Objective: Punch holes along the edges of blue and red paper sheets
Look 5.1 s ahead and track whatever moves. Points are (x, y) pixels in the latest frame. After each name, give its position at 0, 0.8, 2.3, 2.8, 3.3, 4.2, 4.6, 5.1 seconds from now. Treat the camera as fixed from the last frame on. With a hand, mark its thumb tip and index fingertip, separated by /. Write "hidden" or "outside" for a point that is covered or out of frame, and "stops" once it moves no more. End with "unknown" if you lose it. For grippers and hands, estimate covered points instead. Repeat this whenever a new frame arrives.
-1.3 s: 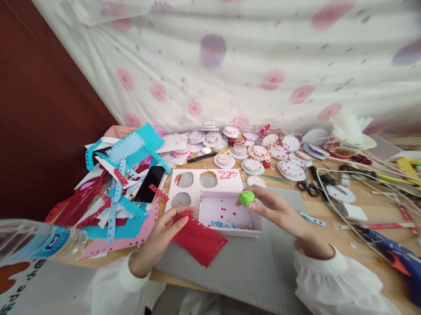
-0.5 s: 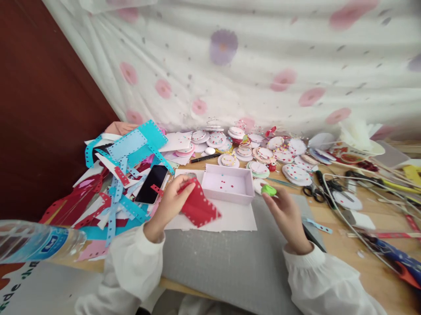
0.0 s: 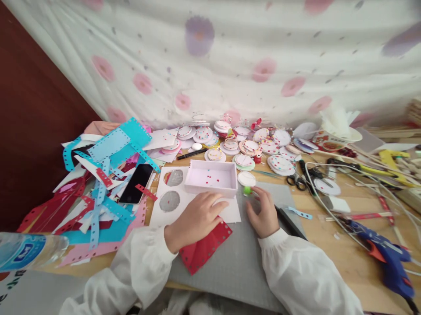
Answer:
red paper sheet: (205, 243) (214, 252) (217, 255) (215, 255) (215, 255) (212, 257) (213, 255) (195, 226)
black utility knife: (289, 223) (288, 222) (232, 250) (236, 263) (242, 283) (284, 234) (288, 221) (288, 221)
left hand: (223, 219)/(229, 210) (212, 268)/(225, 246) (218, 273)/(223, 239) (219, 271)/(225, 234) (222, 269)/(226, 235) (227, 305)/(225, 243) (212, 260)/(224, 251) (193, 217)/(191, 225)
right hand: (249, 201)/(250, 189) (289, 230)/(293, 223) (259, 291)/(235, 244) (264, 306)/(244, 257) outside/(251, 272) (293, 250)/(291, 223) (238, 263)/(223, 242) (292, 217)/(288, 207)

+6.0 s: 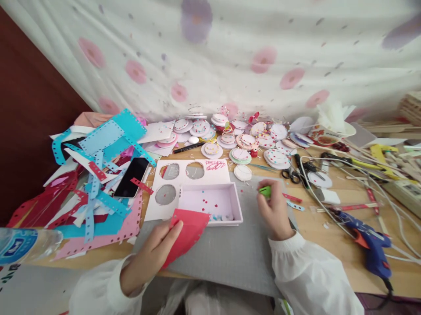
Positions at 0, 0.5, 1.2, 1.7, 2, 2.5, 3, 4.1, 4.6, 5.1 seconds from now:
red paper sheet: (187, 231) (188, 234) (182, 240) (170, 252) (166, 252) (172, 241) (189, 219) (190, 224) stops
small green hole punch: (264, 192) hidden hidden (250, 196) (249, 197) (248, 201) (233, 194) (214, 197) stops
left hand: (182, 225)/(185, 229) (184, 228)/(188, 235) (173, 242)/(178, 241) (162, 225)/(161, 243) (157, 225)/(157, 233) (168, 221)/(164, 236) (200, 208)/(179, 209) (200, 209)/(182, 213) (199, 209)/(181, 212) (200, 208)/(179, 208)
right hand: (258, 191)/(256, 182) (245, 192)/(242, 195) (245, 191)/(244, 196) (245, 191)/(245, 193) (244, 190)/(244, 194) (232, 198)/(231, 200) (222, 200)/(221, 204) (208, 204)/(214, 193) (208, 205)/(215, 195) (211, 202)/(216, 194)

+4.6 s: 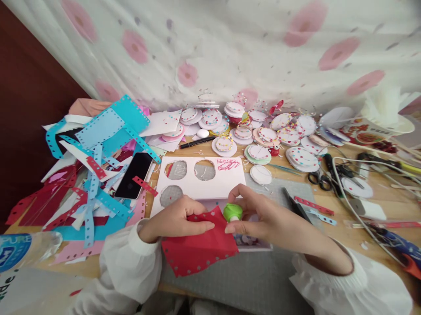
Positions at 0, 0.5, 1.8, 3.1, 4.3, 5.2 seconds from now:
red paper sheet: (200, 243) (201, 243) (203, 244) (202, 245) (211, 258) (205, 244)
small green hole punch: (233, 213) (235, 209) (231, 217) (226, 217) (232, 220) (233, 224)
left hand: (213, 225)/(190, 227) (214, 224)/(188, 223) (214, 224)/(191, 226) (215, 226)/(192, 230) (245, 247)/(228, 234) (219, 226)/(210, 232)
right hand: (227, 227)/(234, 210) (231, 223)/(235, 208) (224, 232)/(227, 215) (217, 231)/(216, 222) (232, 231)/(222, 229) (227, 244)/(226, 227)

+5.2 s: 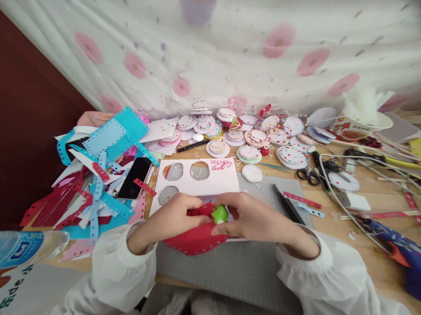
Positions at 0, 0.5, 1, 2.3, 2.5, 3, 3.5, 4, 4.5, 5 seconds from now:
red paper sheet: (196, 234) (199, 231) (196, 239) (188, 231) (190, 239) (194, 242) (187, 234) (187, 234) (185, 241) (185, 242)
left hand: (209, 218)/(202, 224) (212, 226)/(206, 209) (226, 232)/(217, 215) (211, 228)/(213, 200) (222, 232)/(220, 205) (223, 235)/(220, 200) (205, 221)/(208, 206) (208, 217)/(214, 211) (220, 244)/(224, 200) (225, 242)/(231, 201)
right hand: (213, 231)/(215, 218) (213, 221)/(218, 217) (219, 221)/(208, 218) (215, 220)/(212, 214) (220, 218)/(213, 214) (216, 223)/(214, 215) (212, 232)/(212, 220) (213, 227)/(214, 221) stops

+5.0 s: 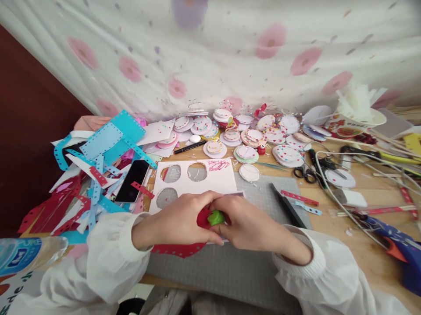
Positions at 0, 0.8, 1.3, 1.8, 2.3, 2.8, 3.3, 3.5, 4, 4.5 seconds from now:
red paper sheet: (182, 244) (183, 238) (181, 237) (180, 247) (183, 255) (182, 251) (182, 252) (182, 251) (185, 245) (191, 242)
small green hole punch: (216, 219) (220, 221) (223, 216) (224, 215) (222, 211) (222, 211) (220, 214) (219, 216) stops
left hand: (222, 243)/(227, 202) (202, 224)/(207, 215) (200, 222)/(206, 215) (202, 217)/(203, 218) (209, 211)/(207, 219) (210, 211)/(208, 218) (211, 214)/(210, 222) (209, 214)/(211, 220) (209, 212)/(212, 220) (207, 209)/(209, 218)
right hand: (212, 229)/(212, 224) (211, 241)/(208, 225) (217, 232)/(212, 218) (222, 217)/(224, 222) (218, 199)/(227, 218) (216, 205)/(225, 219) (216, 208)/(222, 220) (214, 211)/(221, 222) (217, 243)/(223, 225) (215, 238)/(220, 224)

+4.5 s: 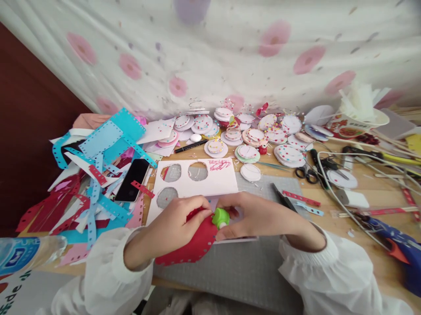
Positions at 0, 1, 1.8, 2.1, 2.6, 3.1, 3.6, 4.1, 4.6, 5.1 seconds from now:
red paper sheet: (192, 242) (193, 236) (198, 234) (191, 253) (191, 247) (191, 247) (194, 238) (200, 235) (229, 267) (226, 233)
small green hole punch: (220, 218) hidden (223, 215) (227, 214) (224, 212) (220, 205) (223, 213) (221, 205) (219, 217) (204, 197)
left hand: (209, 209)/(211, 218) (210, 213)/(210, 211) (209, 207)/(211, 212) (209, 207)/(211, 211) (208, 213)/(211, 211) (209, 213)/(204, 203) (206, 210)/(208, 213) (207, 204)/(208, 207) (218, 221)/(215, 209) (206, 192)/(206, 192)

